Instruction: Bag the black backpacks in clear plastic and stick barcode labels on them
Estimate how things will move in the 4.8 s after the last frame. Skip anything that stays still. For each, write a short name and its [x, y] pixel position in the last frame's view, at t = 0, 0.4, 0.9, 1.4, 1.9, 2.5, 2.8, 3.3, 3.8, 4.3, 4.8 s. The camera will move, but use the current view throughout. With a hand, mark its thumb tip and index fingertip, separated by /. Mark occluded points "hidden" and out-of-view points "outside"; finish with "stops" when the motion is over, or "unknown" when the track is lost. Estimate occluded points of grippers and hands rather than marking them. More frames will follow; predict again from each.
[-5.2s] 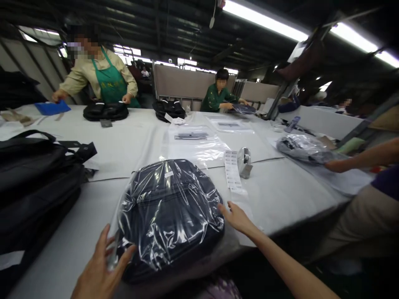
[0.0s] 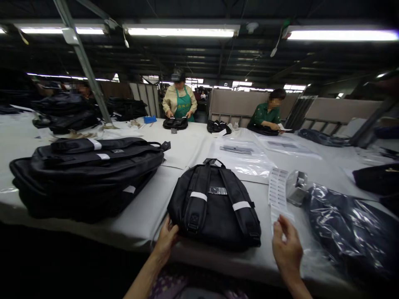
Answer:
black backpack: [214, 203] [212, 201] [206, 201] [208, 185] [210, 173] [212, 167] [211, 175] [210, 176] [210, 171] [207, 166] [207, 170]
bunch of paper hang tags: hidden [205, 162] [205, 162] [205, 162] [205, 162] [216, 161] [218, 165] [213, 163] [207, 162] stops
right hand: [265, 220]/[266, 215] [225, 237]/[217, 223] [246, 224]/[247, 216] unknown

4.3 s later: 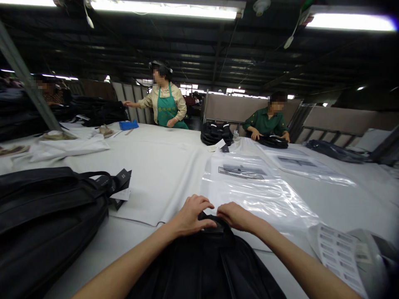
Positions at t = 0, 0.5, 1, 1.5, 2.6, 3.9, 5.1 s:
bunch of paper hang tags: [200, 218] [199, 218] [197, 217] [207, 213] [195, 204] [183, 230] [222, 260]
left hand: [215, 221]/[213, 209] [211, 224]/[216, 220] [178, 221]/[198, 208] [202, 219]/[193, 224] [180, 207]/[179, 190] [189, 231]/[189, 226] [209, 273]/[212, 256]
right hand: [222, 216]/[220, 221] [224, 228]/[223, 229] [231, 229]/[227, 226] [231, 229]/[225, 223] unknown

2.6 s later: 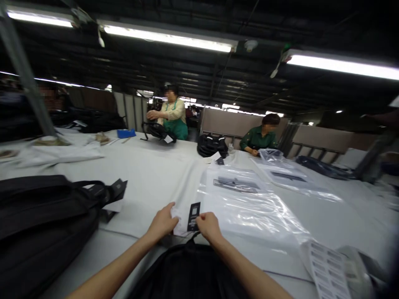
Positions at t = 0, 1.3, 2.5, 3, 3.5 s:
black backpack: [193, 275] [193, 275] [193, 275] outside outside
bunch of paper hang tags: [188, 218] [176, 247] [214, 277] outside outside
left hand: [173, 222]/[173, 204] [181, 248]/[181, 243] [201, 293]/[204, 274] outside [178, 297]/[179, 266]

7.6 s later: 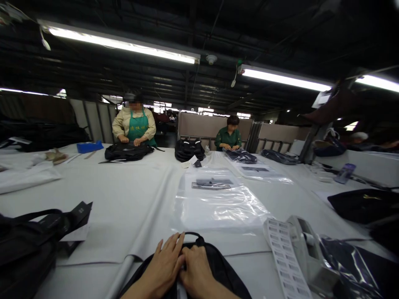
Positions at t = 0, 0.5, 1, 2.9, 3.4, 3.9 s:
black backpack: [187, 277] [193, 244] stops
bunch of paper hang tags: [181, 290] [185, 257] stops
clear plastic bag: [217, 201] [217, 201] [215, 201] [205, 173] [205, 194] [199, 185]
left hand: [181, 257]/[183, 238] [191, 214]/[190, 216] [201, 204]/[198, 204] [158, 152]/[157, 161] [179, 219]/[173, 214] [168, 177]/[167, 181]
right hand: [183, 273]/[180, 267] [219, 218]/[218, 217] [220, 205]/[220, 212] [242, 168]/[243, 170] [218, 219]/[223, 213] unknown

